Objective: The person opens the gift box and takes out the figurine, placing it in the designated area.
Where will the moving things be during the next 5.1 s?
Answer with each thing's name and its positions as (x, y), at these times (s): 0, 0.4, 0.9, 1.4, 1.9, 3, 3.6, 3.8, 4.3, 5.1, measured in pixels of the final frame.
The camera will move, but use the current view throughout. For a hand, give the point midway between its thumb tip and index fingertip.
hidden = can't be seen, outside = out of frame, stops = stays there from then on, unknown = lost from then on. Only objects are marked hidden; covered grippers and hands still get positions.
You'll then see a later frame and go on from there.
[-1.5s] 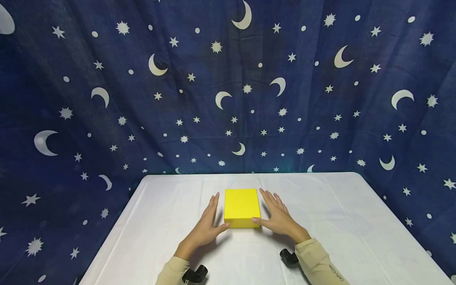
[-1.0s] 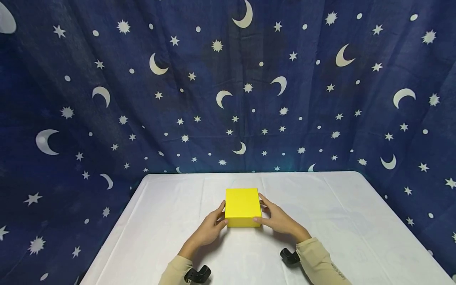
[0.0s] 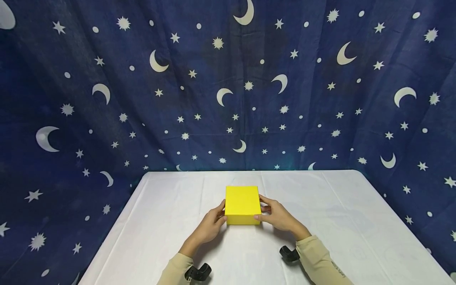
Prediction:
yellow box lid: (243, 202) (243, 201) (243, 199) (243, 197) (244, 194) stops
left hand: (228, 208) (228, 207) (228, 205) (227, 204) (228, 202) (227, 200) stops
right hand: (257, 206) (257, 204) (257, 203) (258, 202) (258, 198) (261, 193) (262, 192) (262, 193) stops

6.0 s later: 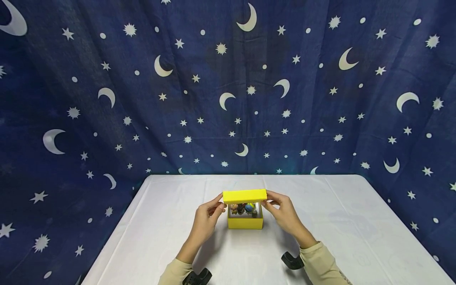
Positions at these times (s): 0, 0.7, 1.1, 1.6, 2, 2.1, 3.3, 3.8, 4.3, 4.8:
yellow box lid: (245, 196) (245, 198) (245, 199) (243, 199) (243, 198) (242, 198) (225, 203) (217, 208) (205, 214) (197, 219)
left hand: (225, 199) (224, 198) (224, 198) (225, 198) (226, 201) (225, 201) (208, 204) (198, 209) (187, 214) (179, 221)
right hand: (262, 197) (263, 197) (265, 193) (263, 194) (262, 195) (262, 195) (246, 204) (236, 211) (225, 217) (216, 222)

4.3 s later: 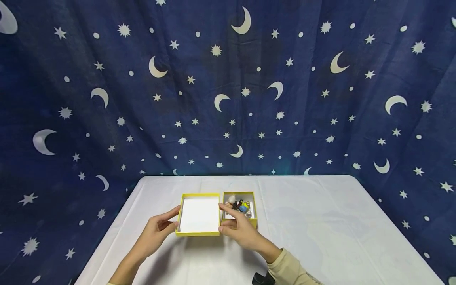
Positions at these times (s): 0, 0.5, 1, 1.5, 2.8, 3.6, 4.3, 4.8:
yellow box lid: (199, 215) (192, 221) (184, 226) (179, 232) (177, 238) stops
left hand: (181, 216) (173, 222) (165, 228) (160, 233) (159, 239) (160, 239) (159, 229) (166, 221)
right hand: (219, 217) (210, 223) (202, 228) (196, 235) (195, 242) (194, 242) (196, 235) (208, 224)

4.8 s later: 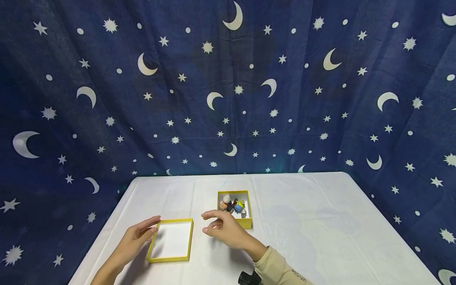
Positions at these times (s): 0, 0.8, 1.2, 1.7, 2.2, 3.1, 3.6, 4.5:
left hand: (159, 223) (186, 212) (204, 209) (218, 209) (223, 209) stops
right hand: (202, 225) (228, 206) (237, 203) (241, 203) (241, 207) (239, 217) stops

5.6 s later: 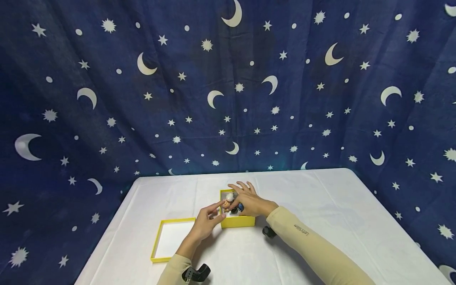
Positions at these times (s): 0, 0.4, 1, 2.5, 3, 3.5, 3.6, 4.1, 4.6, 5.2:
small pink figurine: hidden hidden hidden (234, 206) (234, 199) (240, 194) (242, 192) (247, 191) (251, 190) (254, 181)
right hand: (234, 216) (238, 218) (240, 219) (237, 205) (237, 197) (242, 191) (243, 189) (247, 184) (249, 182) (254, 180)

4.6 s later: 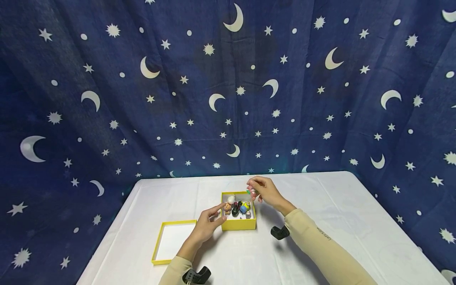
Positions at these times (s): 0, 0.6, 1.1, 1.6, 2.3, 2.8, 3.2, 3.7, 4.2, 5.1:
small pink figurine: (252, 192) (255, 184) (259, 182) (264, 187) (268, 198) (269, 206) stops
right hand: (249, 184) (255, 182) (260, 182) (264, 186) (269, 198) (269, 206) (269, 206) (270, 206) (271, 203) (258, 197)

